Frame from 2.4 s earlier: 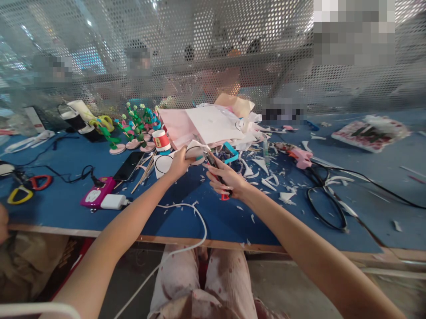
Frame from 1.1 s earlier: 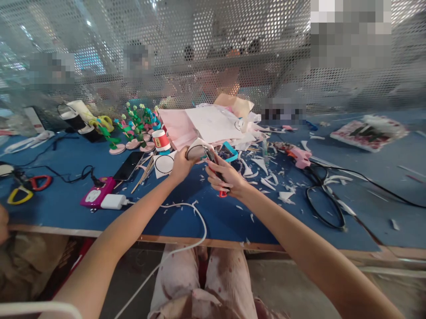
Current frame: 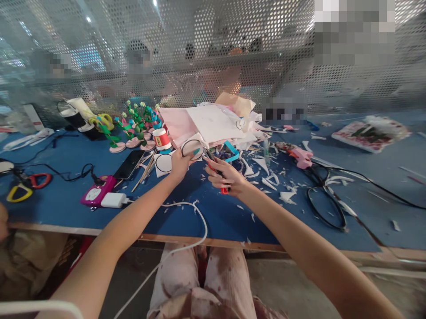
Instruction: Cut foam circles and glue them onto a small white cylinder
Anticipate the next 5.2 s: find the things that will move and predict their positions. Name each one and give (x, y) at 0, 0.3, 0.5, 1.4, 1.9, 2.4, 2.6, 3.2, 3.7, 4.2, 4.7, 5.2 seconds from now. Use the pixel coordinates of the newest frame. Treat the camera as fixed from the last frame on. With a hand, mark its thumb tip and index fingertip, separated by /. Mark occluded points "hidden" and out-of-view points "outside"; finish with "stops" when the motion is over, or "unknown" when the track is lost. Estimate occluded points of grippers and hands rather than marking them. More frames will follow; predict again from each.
white foam disc with black outline: (192, 148) (192, 148) (195, 149) (197, 151) (198, 153) (200, 153) (199, 153) (202, 147) (201, 147) (200, 146) (202, 148) (203, 149)
red and black utility knife: (217, 168) (220, 171) (221, 172) (222, 172) (222, 171) (222, 170) (220, 167) (222, 165) (221, 165) (222, 169) (225, 172) (227, 172)
left hand: (196, 153)/(192, 146) (195, 153)/(193, 144) (195, 154)/(194, 145) (197, 158)/(197, 150) (198, 159)/(197, 152) (198, 159)/(197, 154) (199, 158)/(196, 154) (204, 151)/(200, 140) (201, 150)/(199, 143) (200, 150)/(199, 144) (202, 152)/(201, 140) (204, 154)/(202, 146)

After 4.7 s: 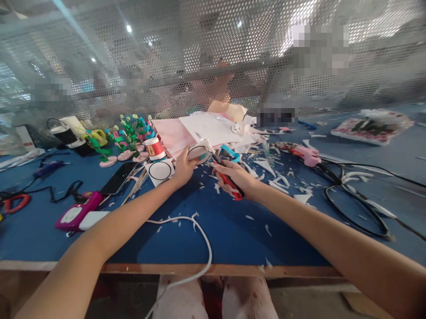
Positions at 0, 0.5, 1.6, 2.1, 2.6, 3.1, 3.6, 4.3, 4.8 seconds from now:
left hand: (199, 158)/(196, 147) (200, 160)/(197, 152) (198, 160)/(196, 152) (199, 163)/(197, 153) (200, 163)/(196, 159) (198, 161)/(195, 156) (202, 159)/(190, 149) (198, 157)/(193, 148) (202, 161)/(199, 149)

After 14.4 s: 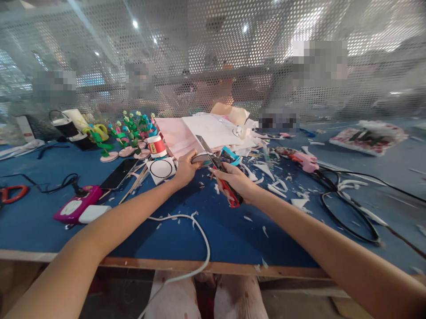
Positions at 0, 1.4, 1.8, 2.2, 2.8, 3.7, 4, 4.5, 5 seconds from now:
left hand: (201, 163)/(197, 162) (202, 151)/(194, 141) (206, 159)/(200, 151) (204, 158)/(197, 150) (205, 158)/(202, 153) (204, 158)/(202, 153) (208, 160)/(206, 154) (206, 159)/(204, 154) (207, 164)/(207, 157)
right hand: (208, 169)/(217, 172) (215, 162)/(219, 171) (213, 164)/(219, 172) (215, 163)/(220, 170) (210, 168)/(217, 168) stops

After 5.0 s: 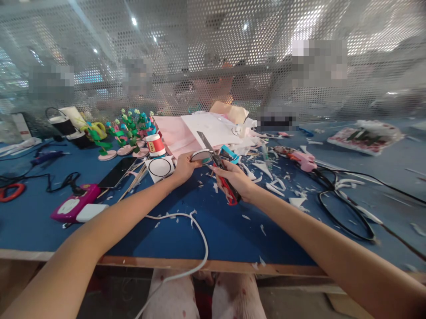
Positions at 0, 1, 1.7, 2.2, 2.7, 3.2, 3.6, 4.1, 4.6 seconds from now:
left hand: (206, 163)/(206, 156) (205, 159)/(203, 155) (202, 159)/(199, 152) (201, 159)/(200, 154) (202, 162)/(201, 160) (200, 158)/(198, 157) (201, 160)/(199, 161) (201, 161)/(199, 163) (200, 157)/(198, 155)

